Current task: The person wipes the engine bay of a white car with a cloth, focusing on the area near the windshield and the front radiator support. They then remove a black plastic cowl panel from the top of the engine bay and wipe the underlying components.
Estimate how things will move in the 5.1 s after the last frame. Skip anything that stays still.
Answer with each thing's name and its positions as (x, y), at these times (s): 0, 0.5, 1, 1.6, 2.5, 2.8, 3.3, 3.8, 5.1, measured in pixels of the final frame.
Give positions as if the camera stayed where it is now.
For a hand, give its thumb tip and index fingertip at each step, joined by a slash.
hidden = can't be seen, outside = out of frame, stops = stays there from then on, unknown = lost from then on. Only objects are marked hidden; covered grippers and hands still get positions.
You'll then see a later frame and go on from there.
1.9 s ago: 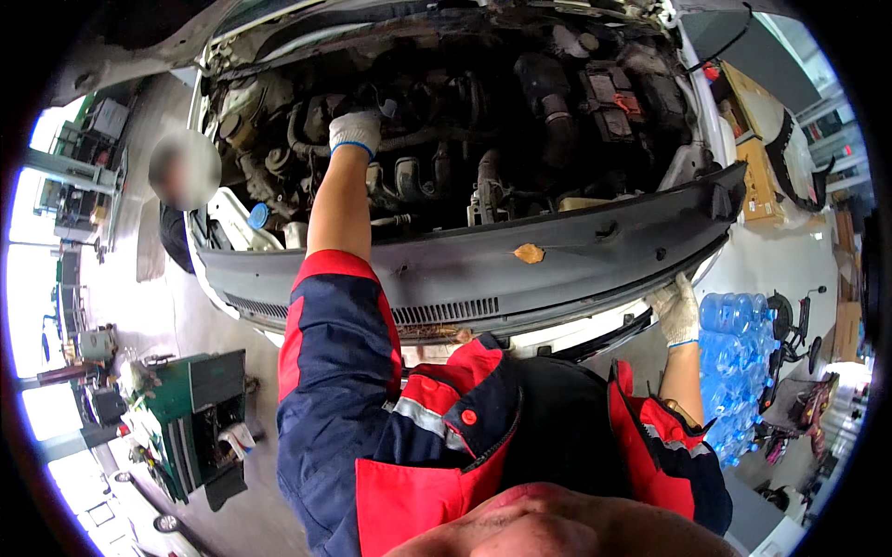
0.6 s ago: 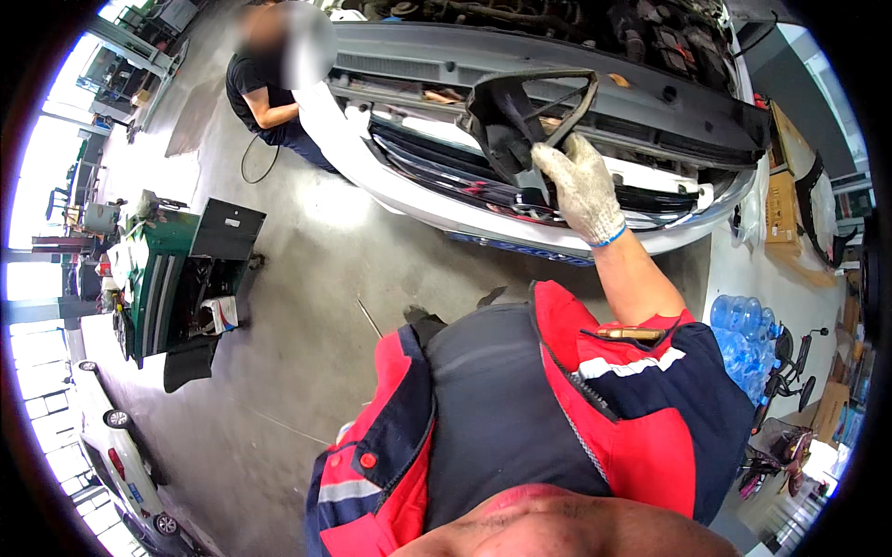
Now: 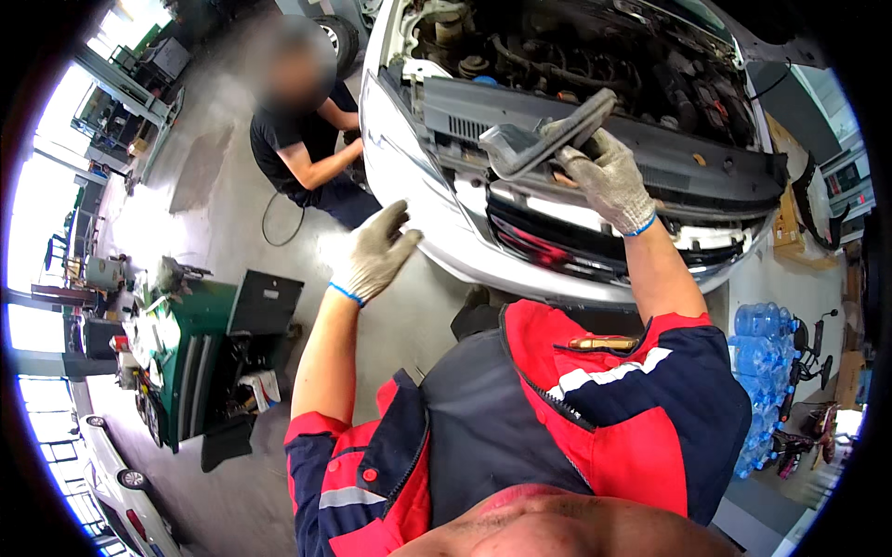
black plastic cowl corner piece: (544, 138) (413, 42) (410, 3) outside outside outside outside outside outside
left hand: (421, 232)/(405, 204) (381, 52)/(396, 69) (396, 3)/(408, 18) (421, 20)/(416, 20) stops
right hand: (560, 153)/(552, 136) (420, 41)/(430, 56) (407, 21)/outside outside outside outside outside outside outside

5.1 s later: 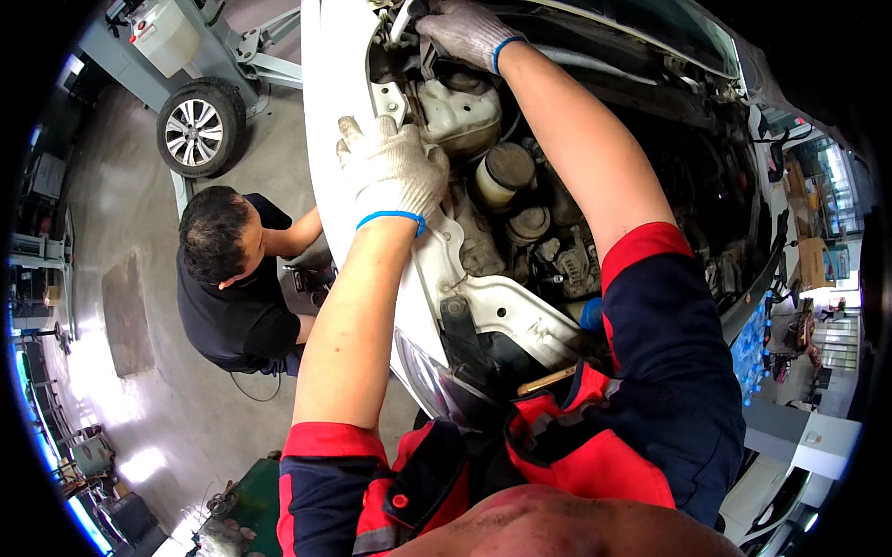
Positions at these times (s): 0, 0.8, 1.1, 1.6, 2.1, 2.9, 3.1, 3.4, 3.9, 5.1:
black plastic cowl corner piece: (422, 35) (487, 31) (489, 31) (443, 33) (424, 36) (483, 22) (491, 23) (468, 28) (419, 40) (464, 41)
right hand: (419, 20)/(413, 20) (539, 49)/(528, 40) (537, 41)/(526, 29) (441, 6)/(433, 6) (409, 27)/(417, 22) outside outside outside/(468, 3) (414, 19)/(422, 21) (494, 30)/(502, 5)

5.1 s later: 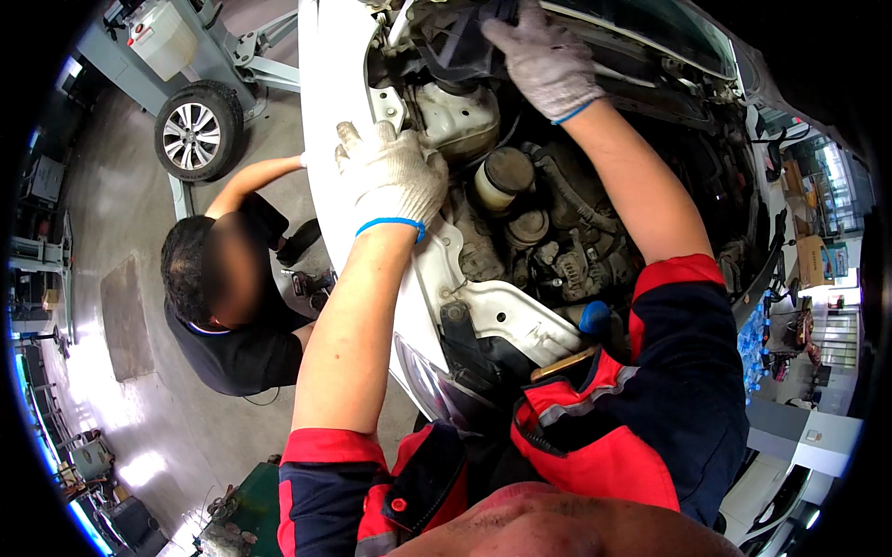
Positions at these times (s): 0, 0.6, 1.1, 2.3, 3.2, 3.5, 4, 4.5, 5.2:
black plastic cowl corner piece: (463, 45) (444, 42) (469, 23) (475, 33) (517, 32) (510, 27) (510, 20) (496, 40) (516, 34)
right hand: (494, 34)/(501, 8) (487, 35)/(484, 16) (482, 41)/(495, 26) (493, 39)/(508, 31) (539, 11)/outside (516, 2)/outside (532, 22)/(527, 25) (540, 11)/(535, 23) (558, 46)/(552, 22)

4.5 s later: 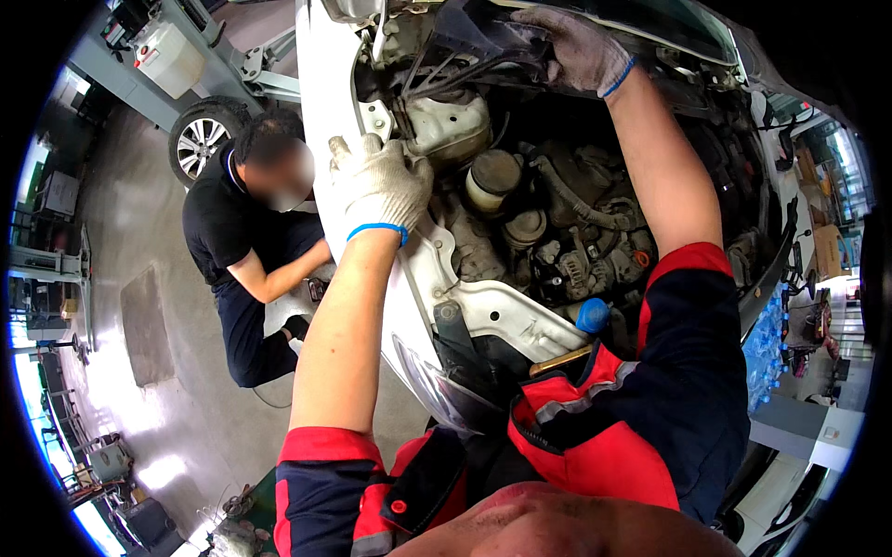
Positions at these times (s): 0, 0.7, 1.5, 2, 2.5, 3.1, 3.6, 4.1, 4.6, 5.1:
black plastic cowl corner piece: (477, 45) (494, 37) (486, 34) (469, 37) (433, 34) (425, 39) (419, 47) (429, 51) (437, 54) (458, 36)
left hand: (424, 161)/(392, 148) (424, 160)/(392, 147) (422, 160)/(391, 147) (424, 160)/(392, 147) (424, 160)/(394, 150) (423, 160)/(391, 148) (424, 159)/(393, 148) (425, 160)/(392, 146) (542, 397)/(548, 362) (536, 266)/(535, 244)
right hand: (518, 11)/(513, 24) (537, 45)/(530, 21) (485, 11)/outside (471, 24)/(472, 30) (436, 13)/(447, 20) (433, 12)/(457, 15) (441, 41)/(457, 28) (448, 40)/(459, 26) (466, 37)/(461, 12) (479, 26)/(483, 15)

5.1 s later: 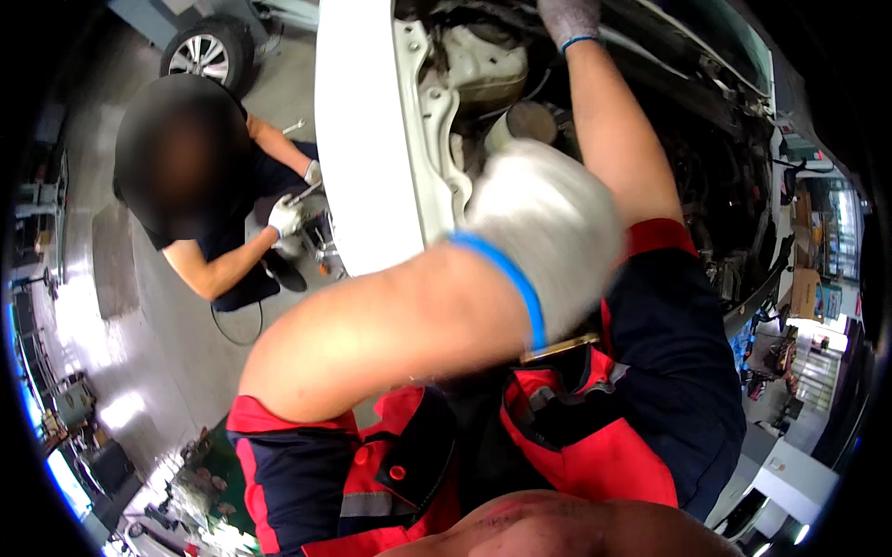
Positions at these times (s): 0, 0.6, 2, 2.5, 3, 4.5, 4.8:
left hand: (566, 236)/(568, 213) (507, 67)/(482, 66) outside (511, 62)/(498, 43) (516, 65)/(501, 44) (523, 60)/(504, 54) (525, 61)/(504, 57)
right hand: outside outside (544, 17)/outside outside outside outside/(533, 4) outside

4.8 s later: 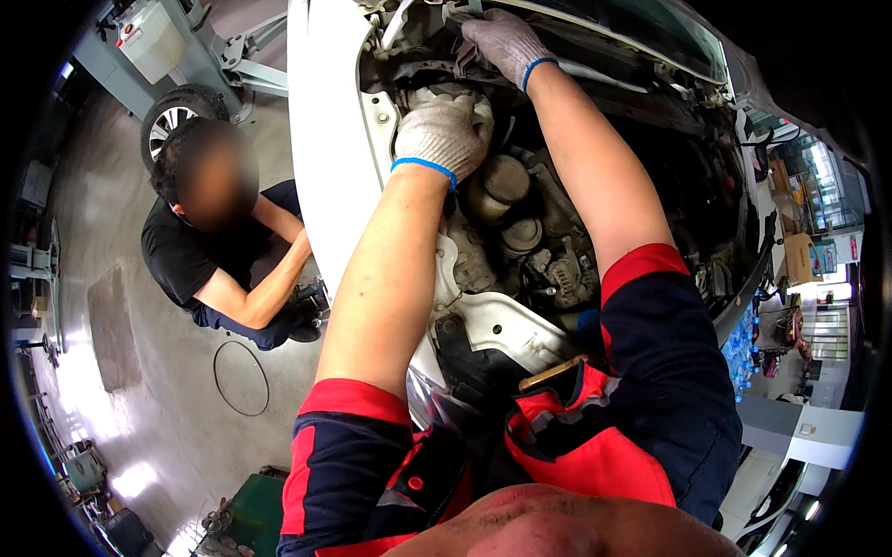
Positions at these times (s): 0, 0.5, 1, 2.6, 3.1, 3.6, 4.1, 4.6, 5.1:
black plastic cowl corner piece: (457, 31) (443, 28) (441, 25) (479, 53) (478, 28) (460, 34) (461, 31) (469, 30) (453, 34)
left hand: (483, 111)/(463, 109) (484, 118)/(463, 106) (483, 120)/(460, 107) (470, 88)/(438, 96) (486, 119)/(462, 93) (487, 123)/(463, 99) stops
right hand: (457, 30)/(471, 38) (445, 27)/(445, 26) (445, 31)/(456, 26) (510, 71)/(507, 72) (505, 31)/(515, 21) (498, 47)/(494, 39) (502, 33)/(492, 29) (496, 30)/(497, 31) (472, 34)/(478, 38)

